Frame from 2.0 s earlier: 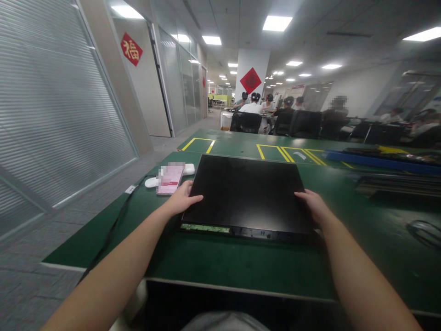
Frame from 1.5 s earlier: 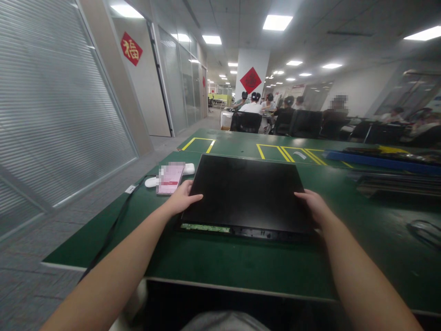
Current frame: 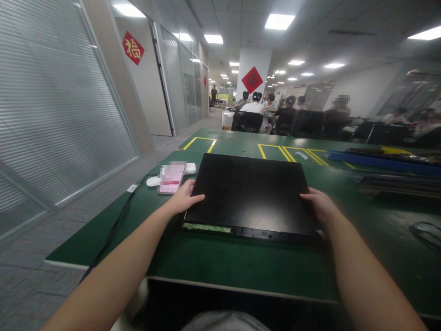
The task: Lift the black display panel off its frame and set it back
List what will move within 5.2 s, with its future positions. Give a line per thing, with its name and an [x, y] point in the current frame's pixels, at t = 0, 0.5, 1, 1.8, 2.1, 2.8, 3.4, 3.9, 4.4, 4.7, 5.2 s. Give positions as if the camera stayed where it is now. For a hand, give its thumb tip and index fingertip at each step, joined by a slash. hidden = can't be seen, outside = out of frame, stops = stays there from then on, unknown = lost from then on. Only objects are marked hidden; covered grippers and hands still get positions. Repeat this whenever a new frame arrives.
right hand: [299, 197]/[296, 189] [302, 194]/[302, 187] [304, 194]/[305, 188] [301, 194]/[301, 191] [302, 194]/[302, 192] [302, 195]/[302, 193] [302, 198]/[300, 196] stops

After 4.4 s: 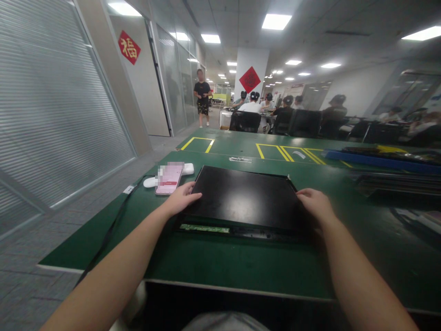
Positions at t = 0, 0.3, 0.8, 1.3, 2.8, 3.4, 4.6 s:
left hand: [204, 194]/[203, 185] [204, 194]/[203, 185] [204, 193]/[202, 184] [201, 194]/[199, 185] [205, 201]/[198, 192] [201, 216]/[207, 197] [195, 222]/[208, 205]
right hand: [299, 197]/[296, 196] [299, 197]/[297, 196] [300, 197]/[297, 196] [300, 198]/[298, 196] [300, 197]/[297, 198] [300, 197]/[296, 197] [291, 199]/[287, 198]

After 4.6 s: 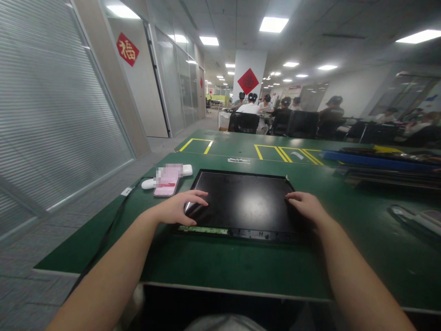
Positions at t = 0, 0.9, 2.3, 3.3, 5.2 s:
black display panel: [241, 200] [243, 200] [241, 197] [242, 194] [251, 186]
left hand: [193, 223]/[207, 206] [201, 203]/[201, 194] [193, 191]/[194, 182] [199, 193]/[200, 180] [189, 181]/[194, 175]
right hand: [290, 200]/[285, 198] [291, 199]/[286, 197] [297, 201]/[296, 197] [297, 202]/[297, 198] [313, 186]/[309, 185]

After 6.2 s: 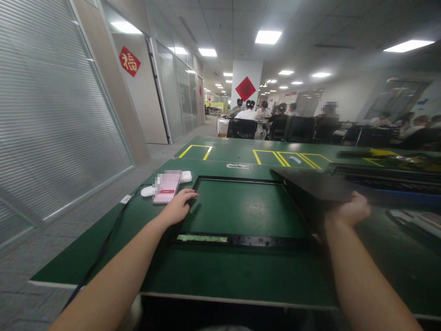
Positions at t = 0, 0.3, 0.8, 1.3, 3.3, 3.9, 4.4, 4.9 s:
black display panel: [320, 186] [322, 185] [320, 187] [318, 187] hidden [276, 182] [260, 187] [241, 185]
left hand: [188, 207]/[200, 197] [188, 207]/[200, 198] [187, 206]/[200, 198] [187, 206]/[199, 198] [188, 205]/[200, 198] [189, 187]/[188, 180] [191, 190]/[194, 184] [175, 186]/[183, 174]
right hand: [352, 194]/[354, 189] [349, 195]/[355, 194] [342, 200]/[350, 198] [338, 203]/[346, 203] unknown

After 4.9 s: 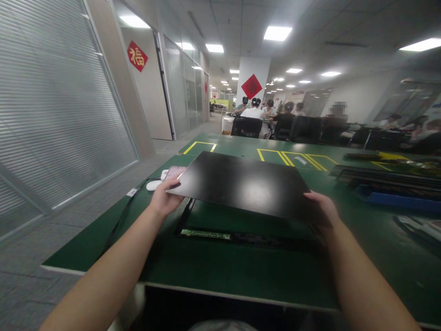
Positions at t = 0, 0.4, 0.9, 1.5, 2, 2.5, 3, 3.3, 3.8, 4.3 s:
black display panel: [246, 184] [240, 187] [239, 190] [241, 195] [244, 197] [244, 199] stops
left hand: [181, 181]/[188, 170] [182, 183]/[189, 169] [185, 191]/[191, 177] [198, 189]/[194, 181] [200, 195]/[197, 185] [201, 197]/[196, 188] [202, 198]/[196, 189] [202, 198]/[196, 190] [201, 193]/[197, 189] [198, 193]/[196, 190]
right hand: [302, 196]/[295, 188] [294, 201]/[291, 199] [299, 201]/[299, 196] [303, 205]/[304, 200] stops

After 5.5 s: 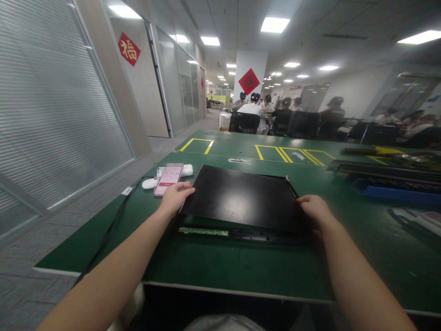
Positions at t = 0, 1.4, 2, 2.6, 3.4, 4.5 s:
left hand: [196, 190]/[193, 189] [198, 199]/[194, 200] [198, 200]/[193, 200] [197, 199]/[191, 199] [197, 200]/[192, 198] [191, 195]/[193, 198]

